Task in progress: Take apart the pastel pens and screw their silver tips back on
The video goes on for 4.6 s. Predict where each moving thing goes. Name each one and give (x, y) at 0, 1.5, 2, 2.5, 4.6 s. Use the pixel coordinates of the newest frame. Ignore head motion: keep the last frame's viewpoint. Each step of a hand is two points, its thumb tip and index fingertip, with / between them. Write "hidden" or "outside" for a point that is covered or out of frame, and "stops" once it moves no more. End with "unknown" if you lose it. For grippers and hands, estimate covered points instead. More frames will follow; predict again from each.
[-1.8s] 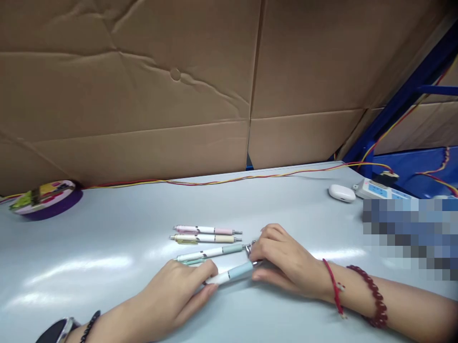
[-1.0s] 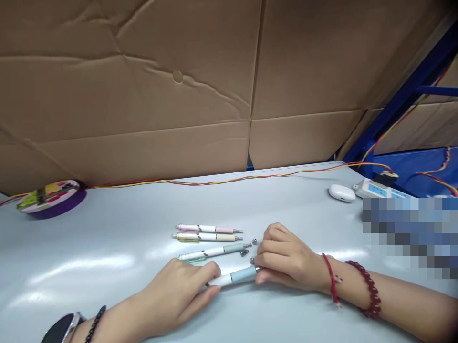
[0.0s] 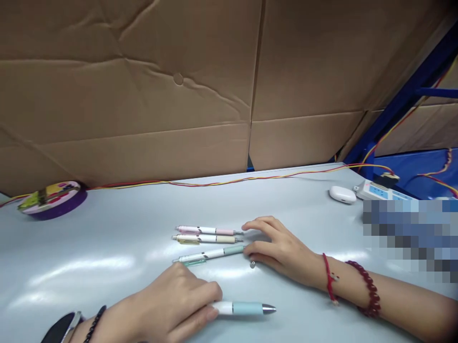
blue and white pen: (228, 308) (227, 300) (227, 300) (224, 289) (243, 227)
left hand: (217, 310)/(213, 313) (217, 305)/(215, 306) (216, 304)/(214, 305) (213, 293)/(215, 292) (208, 277)/(218, 255)
right hand: (252, 252)/(247, 256) (261, 249)/(252, 251) (261, 251)/(247, 246) (275, 257)/(264, 253) (278, 215)/(275, 216)

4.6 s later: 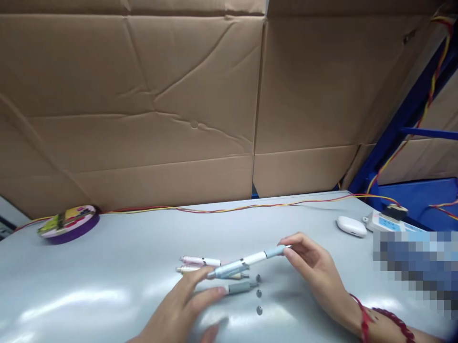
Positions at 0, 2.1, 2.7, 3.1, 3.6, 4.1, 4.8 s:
green and white pen: (225, 290) (221, 293) (222, 298) (223, 306) (225, 302) stops
silver pen tip: (258, 278) (259, 287) (258, 292) (257, 295) stops
left hand: (213, 319)/(224, 293) (214, 301)/(223, 292) (211, 305)/(226, 300) (211, 307)/(226, 304) (213, 305)/(226, 302) (211, 301)/(225, 294) (213, 304)/(225, 299)
right hand: (285, 249)/(281, 250) (261, 291)/(256, 290) (262, 300)/(254, 302) (265, 311)/(254, 313) (256, 310)/(258, 301) (260, 298)/(253, 297) (257, 300)/(258, 304)

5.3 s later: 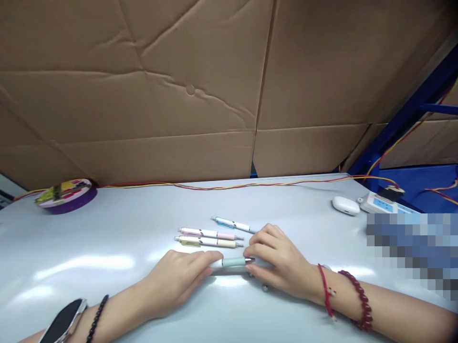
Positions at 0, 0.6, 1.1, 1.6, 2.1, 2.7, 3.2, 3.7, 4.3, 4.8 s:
green and white pen: (218, 263) (217, 273) (213, 281) (218, 269) (238, 228) (234, 232) stops
yellow and white pen: (208, 242) (208, 242) (208, 242) (208, 242) (208, 242) (209, 258) (214, 261) (209, 272) (221, 288) (219, 283)
silver pen tip: (249, 260) (252, 258) (250, 273) (259, 251) (267, 234) hidden hidden hidden hidden (264, 240)
silver pen tip: (250, 274) (250, 274) (250, 274) (250, 274) (250, 274) (252, 262) (252, 252) (248, 266) (255, 274) (253, 273)
left hand: (206, 266)/(219, 262) (207, 305)/(194, 308) (202, 299)/(184, 314) (205, 290)/(205, 294) (200, 255)/(217, 243) (208, 261)/(217, 253) (202, 265)/(219, 264) (206, 271)/(207, 275) (223, 286)/(214, 291) (223, 276)/(214, 285)
right hand: (247, 266)/(245, 261) (250, 264)/(248, 265) (250, 282)/(248, 275) (258, 284)/(247, 274) (261, 236)/(258, 237) (249, 273)/(250, 274) (258, 252)/(253, 257) (254, 267)/(253, 271) (257, 284)/(253, 277) (254, 273)/(248, 275)

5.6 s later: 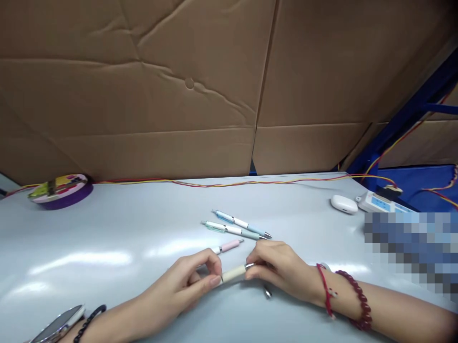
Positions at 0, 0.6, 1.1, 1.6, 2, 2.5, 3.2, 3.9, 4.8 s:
yellow and white pen: (218, 280) (214, 285) (214, 284) (215, 285) (215, 289) (214, 289) (214, 283) stops
silver pen tip: (249, 267) (251, 274) (250, 270) (252, 274) (254, 279) (254, 278) (250, 267) stops
left hand: (224, 277)/(215, 285) (222, 293)/(217, 287) (223, 287)/(219, 285) (219, 295)/(218, 289) (219, 307)/(220, 288) (221, 305)/(226, 283) (221, 293)/(229, 276) (216, 290)/(228, 277) (205, 302)/(227, 275)
right hand: (248, 277)/(251, 272) (251, 286)/(250, 279) (251, 294)/(238, 262) (247, 300)/(247, 277) (254, 267)/(252, 279) (251, 272)/(251, 281) (251, 286)/(244, 270) (248, 274)/(248, 271) (252, 273)/(244, 271)

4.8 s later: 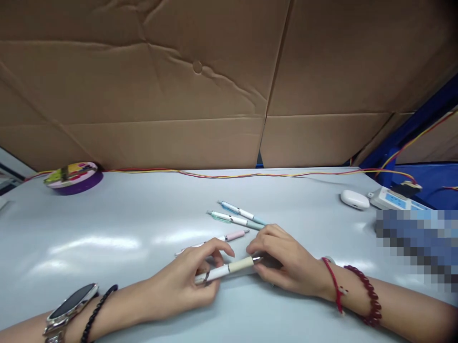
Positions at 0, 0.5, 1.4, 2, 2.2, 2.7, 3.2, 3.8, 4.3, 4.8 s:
yellow and white pen: (220, 272) (220, 272) (222, 273) (223, 268) (227, 263) (217, 271) (245, 235) (238, 215) stops
pink and white pen: (217, 239) (217, 239) (217, 239) (217, 239) (217, 239) (217, 239) (219, 240) (221, 242) (219, 256) (219, 257)
silver pen tip: (257, 259) (257, 260) (258, 263) (255, 257) (254, 254) (252, 247) (260, 233) (267, 221) stops
silver pen tip: (272, 282) (272, 282) (272, 282) (272, 282) (272, 282) (272, 282) (272, 282) (272, 282) (267, 246) (269, 236)
left hand: (211, 286)/(232, 262) (212, 286)/(230, 266) (223, 259)/(231, 265) (223, 276)/(229, 269) (206, 318)/(227, 302) outside/(206, 329) (201, 290)/(221, 284) (208, 254)/(220, 245) (214, 259)/(210, 264) (213, 261)/(210, 267)
right hand: (257, 262)/(250, 259) (255, 265)/(250, 262) (256, 270)/(258, 270) (255, 251)/(266, 265) (253, 244)/(261, 256) (283, 228)/(266, 229) (276, 230)/(269, 230) (256, 294)/(267, 278) (273, 241)/(270, 255) (269, 238)/(261, 230)

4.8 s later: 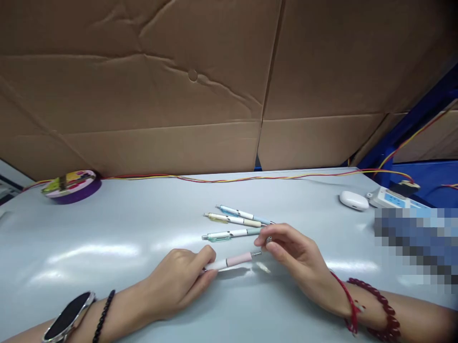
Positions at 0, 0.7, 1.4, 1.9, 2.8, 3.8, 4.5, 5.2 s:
pink and white pen: (218, 264) (218, 264) (220, 266) (221, 265) (221, 266) (220, 267) (222, 273) (225, 266)
silver pen tip: (267, 242) (258, 255) (255, 258) (258, 255) (257, 258) (257, 259) (256, 272) hidden
left hand: (212, 269)/(210, 274) (214, 269)/(210, 273) (215, 268)/(209, 273) (217, 270)/(211, 272) (215, 272)/(209, 277) (216, 272)/(208, 277) (217, 278)/(206, 285) (215, 329)/(226, 295)
right hand: (268, 243)/(260, 235) (258, 258)/(254, 255) (257, 257)/(263, 267) (258, 258)/(252, 260) (255, 265)/(250, 255) (255, 265)/(250, 257) (257, 281)/(264, 279) (258, 245)/(268, 263)

